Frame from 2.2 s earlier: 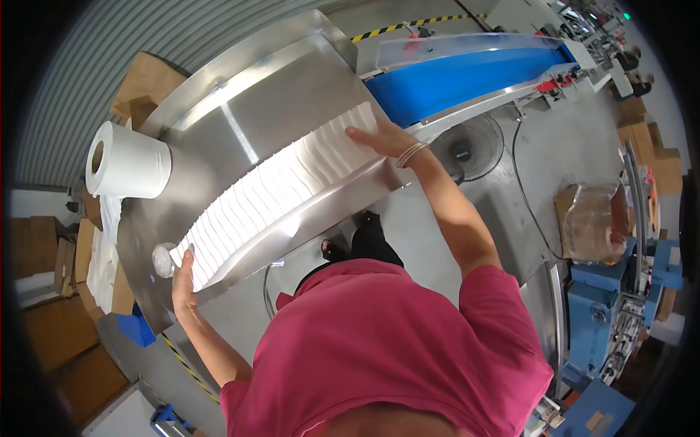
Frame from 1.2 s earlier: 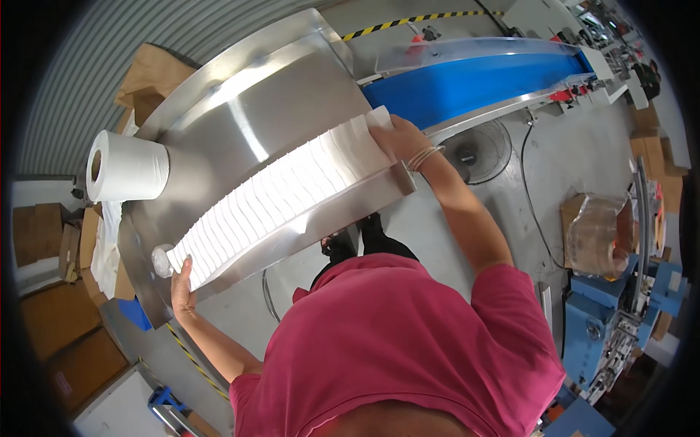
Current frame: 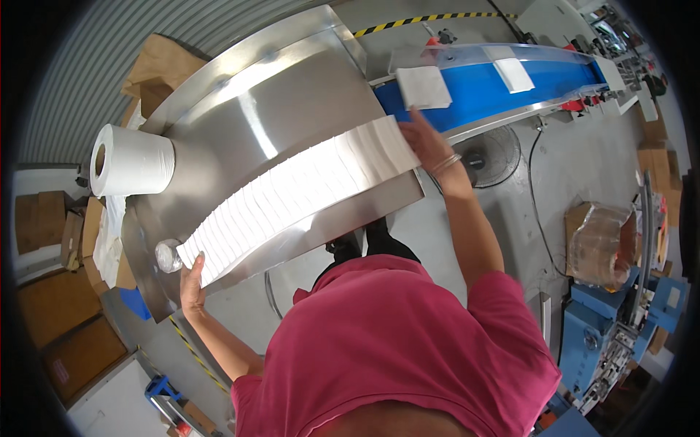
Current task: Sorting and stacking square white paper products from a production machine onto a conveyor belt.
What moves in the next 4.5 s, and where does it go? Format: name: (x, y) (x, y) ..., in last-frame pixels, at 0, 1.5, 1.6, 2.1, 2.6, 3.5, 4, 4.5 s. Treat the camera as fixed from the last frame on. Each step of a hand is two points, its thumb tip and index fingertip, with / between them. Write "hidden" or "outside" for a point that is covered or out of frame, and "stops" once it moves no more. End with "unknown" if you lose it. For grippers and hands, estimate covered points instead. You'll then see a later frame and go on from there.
row of folded white napkins: (291, 191) (291, 187) (292, 187) (298, 184) (298, 183) (301, 181) stops
square white napkin stack: hidden (402, 127) (404, 126) (582, 82) stops
square white napkin stack: hidden hidden hidden hidden (413, 126) (592, 79) stops
square white napkin stack: hidden hidden hidden hidden hidden (414, 129) (417, 111) (550, 78)
left hand: (199, 257)/(195, 247) (213, 250)/(204, 237) unknown
right hand: (409, 112)/(394, 125) (382, 125)/(376, 130) (382, 124)/(375, 129) (398, 121)/(386, 132) (392, 142)/(395, 139) (400, 122)/(388, 138) (410, 114)/(397, 126) (395, 129)/(392, 132)

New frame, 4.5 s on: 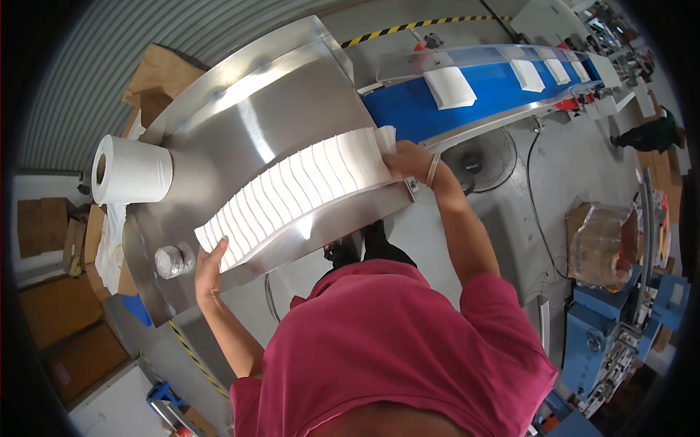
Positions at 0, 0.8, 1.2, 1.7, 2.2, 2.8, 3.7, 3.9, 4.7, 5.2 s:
row of folded white napkins: (294, 188) (298, 183) (303, 181) (302, 182) (300, 184) (303, 182) (311, 174) (309, 175) (315, 173) (318, 173)
square white napkin stack: (386, 140) (576, 67) (576, 67) (576, 67) (576, 67) (576, 67) (576, 67) (576, 67) hidden hidden
square white napkin stack: hidden (396, 116) (555, 67) (555, 67) (555, 67) (555, 67) (555, 67) (555, 67) (555, 67) hidden
square white napkin stack: hidden hidden (382, 125) (521, 67) stops
square white napkin stack: hidden hidden hidden hidden (382, 128) (456, 81) stops
square white napkin stack: hidden hidden hidden hidden hidden (379, 129) (400, 104) (572, 65) stops
square white napkin stack: hidden hidden hidden hidden hidden hidden hidden (371, 129) (401, 109) (547, 67)
left hand: (222, 242)/(215, 230) (235, 233)/(227, 220) (242, 227)/(233, 213) (249, 224)/(237, 210) (248, 223)/(238, 210) (255, 217)/(245, 204) (264, 206)/(254, 196) (265, 205)/(255, 194) (271, 201)/(260, 192) (277, 196)/(266, 188)
right hand: (383, 135)/(381, 138) (403, 121)/(393, 126) (376, 124)/(368, 136) (378, 125)/(369, 136) (381, 153)/(382, 144) (378, 148)/(379, 146) (413, 108)/(397, 118) (372, 124)/(364, 138) (389, 122)/(386, 120) (379, 127)/(375, 137)

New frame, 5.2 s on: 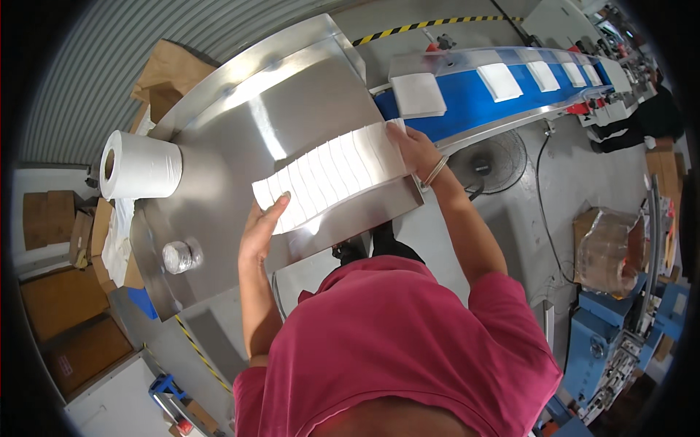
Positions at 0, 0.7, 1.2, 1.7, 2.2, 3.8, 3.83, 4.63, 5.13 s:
row of folded white napkins: (329, 173) (331, 171) (337, 169) (335, 173) (340, 169) stops
square white napkin stack: (396, 129) (505, 83) (505, 83) (505, 83) (505, 83) hidden hidden hidden hidden
square white napkin stack: hidden (391, 131) (415, 106) (591, 75) (591, 75) (591, 75) (591, 75) hidden hidden
square white napkin stack: hidden hidden hidden (393, 134) (580, 74) (580, 74) (580, 74) (580, 74) hidden
square white napkin stack: hidden hidden hidden hidden (392, 132) (542, 77) stops
square white napkin stack: hidden hidden hidden hidden hidden (412, 110) (415, 106) (560, 73) (560, 73)
square white napkin stack: hidden hidden hidden hidden hidden hidden hidden (402, 126) (581, 69)
left hand: (287, 195)/(276, 186) (295, 190)/(282, 182) (300, 189)/(286, 181) unknown
right hand: (391, 127)/(387, 137) (381, 130)/(373, 137) (417, 113)/(405, 119) (389, 139)/(389, 137) (381, 129)/(376, 136) (405, 116)/(396, 124) (402, 116)/(391, 127) (406, 124)/(403, 125) (373, 126)/(369, 134)

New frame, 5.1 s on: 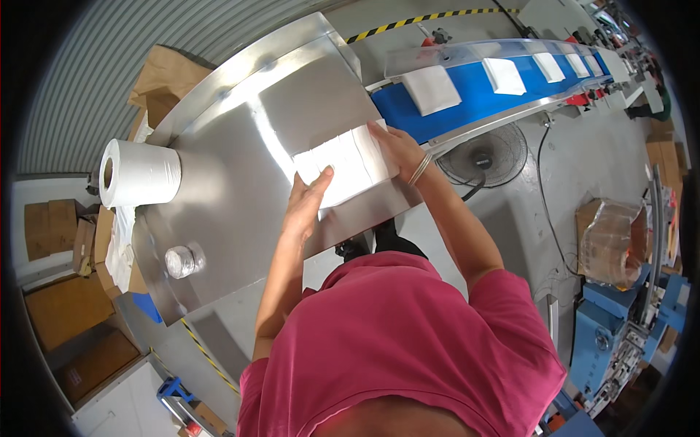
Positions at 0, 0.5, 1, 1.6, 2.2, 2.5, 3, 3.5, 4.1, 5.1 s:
row of folded white napkins: (342, 166) (352, 162) (339, 168) (348, 161) (355, 159) (348, 160) (354, 159) (348, 158) (348, 172) hidden
square white napkin stack: (378, 131) (404, 97) (544, 65) (544, 65) (544, 65) (544, 65) (544, 65) (544, 65) hidden hidden
square white napkin stack: hidden hidden (372, 137) (490, 73) (490, 73) (490, 73) (490, 73) (490, 73) (490, 73) hidden
square white napkin stack: hidden hidden hidden (371, 133) (404, 93) (404, 93) (404, 93) (404, 93) (404, 93) hidden
square white napkin stack: hidden hidden hidden hidden hidden (368, 131) (407, 97) stops
square white napkin stack: hidden hidden hidden hidden hidden hidden hidden (349, 139) (627, 69) (627, 69)
square white napkin stack: hidden hidden hidden hidden hidden hidden hidden hidden (432, 88) (577, 65)
left hand: (330, 169)/(297, 178) (333, 167)/(309, 168) (336, 167)/(314, 166) (342, 157)/(327, 157) (345, 154)/(328, 156) (351, 150)/(335, 151) (346, 154)/(332, 153) (355, 150)/(338, 149) (348, 171)/(346, 156) (353, 160)/(342, 132)
right hand: (370, 124)/(366, 132) (397, 115)/(385, 128) (372, 138)/(376, 132) (361, 132)/(356, 139) (393, 117)/(379, 125) (359, 130)/(354, 138) (395, 116)/(385, 125) (357, 135)/(356, 138) (443, 88)/(429, 95) (443, 91)/(440, 86)

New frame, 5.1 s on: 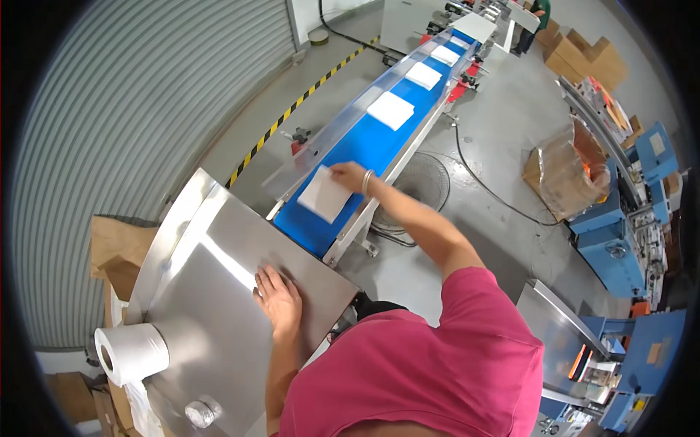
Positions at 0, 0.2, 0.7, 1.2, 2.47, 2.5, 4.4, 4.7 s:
square white napkin stack: (325, 193) (345, 158) (375, 129) hidden hidden hidden hidden hidden
left hand: (287, 284)/(266, 267) (286, 294)/(265, 279) (300, 315)/(273, 300) (281, 408)/(279, 400) outside outside outside outside
right hand: (332, 176)/(329, 173) (352, 143)/(351, 137) (327, 188)/(325, 167) (249, 419)/(251, 418) outside outside outside outside

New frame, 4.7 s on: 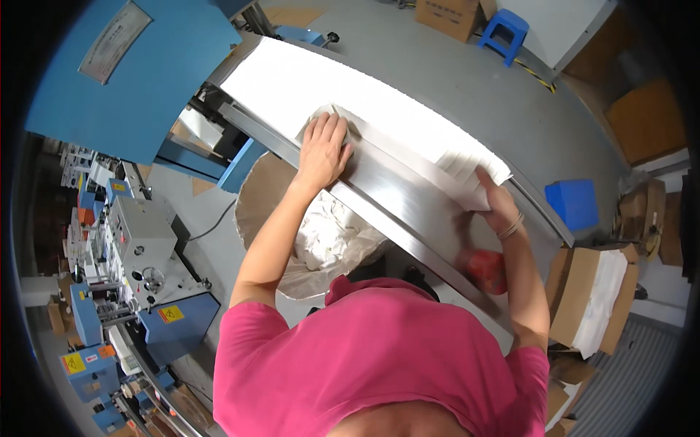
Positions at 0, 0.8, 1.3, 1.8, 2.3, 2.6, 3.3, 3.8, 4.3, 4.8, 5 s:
long row of white napkins: (402, 126) (410, 129) (409, 127) (409, 128) (409, 132) (413, 138) (472, 164) (468, 190) (467, 194) (482, 208) (460, 187)
red can: (487, 271) (487, 271) (487, 271) (487, 271) (487, 271) (487, 271) (487, 271) (487, 271) (490, 270) (481, 165) (368, 64)
left hand: (350, 146)/(345, 120) (319, 64)/(313, 64) (321, 68)/(321, 66) (326, 75)/(327, 67) (321, 62)/(312, 64) (330, 62)/(310, 64) (415, 94)/(378, 91) (390, 130)/(352, 122) (499, 289)/(499, 251) (488, 199)/(477, 138) (377, 64)/(346, 55)
right hand: (482, 168)/(470, 174) (483, 171)/(474, 174) (482, 172)/(474, 172) (483, 172)/(475, 172) (483, 171)/(476, 173) (480, 171)/(474, 173) (528, 215)/(522, 209) (533, 229)/(525, 220) (527, 222)/(521, 215) (535, 231)/(528, 223) (534, 228)/(528, 220)

